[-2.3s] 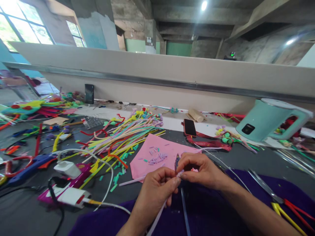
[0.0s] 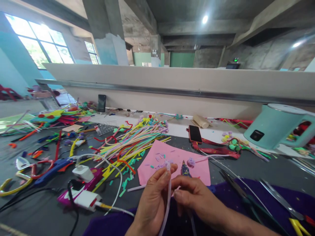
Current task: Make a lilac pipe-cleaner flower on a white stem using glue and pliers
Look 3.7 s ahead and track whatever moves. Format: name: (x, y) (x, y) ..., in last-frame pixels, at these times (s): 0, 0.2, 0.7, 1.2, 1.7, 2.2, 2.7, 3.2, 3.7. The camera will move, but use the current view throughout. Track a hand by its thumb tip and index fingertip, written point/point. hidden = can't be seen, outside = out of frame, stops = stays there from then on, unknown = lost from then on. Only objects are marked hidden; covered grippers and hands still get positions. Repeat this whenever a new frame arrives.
lilac pipe cleaner with coiled tip: (169, 195) (176, 196) (170, 205) (176, 208) (176, 208) (174, 209) (174, 206) (170, 204) (174, 208)
left hand: (169, 172)/(171, 169) (177, 176)/(178, 177) (182, 180)/(183, 187) (187, 183)/(185, 189) (187, 184)/(185, 190) (187, 186)/(185, 191) (179, 179)/(179, 180) (173, 171)/(175, 177) (174, 173)/(177, 182)
right hand: (175, 193)/(169, 194) (172, 200)/(169, 212) (186, 179)/(185, 177) (187, 183)/(182, 179) (192, 178)/(187, 176) (189, 180)/(186, 182) (178, 189)/(180, 195) (190, 170)/(190, 178) (201, 192)/(195, 180)

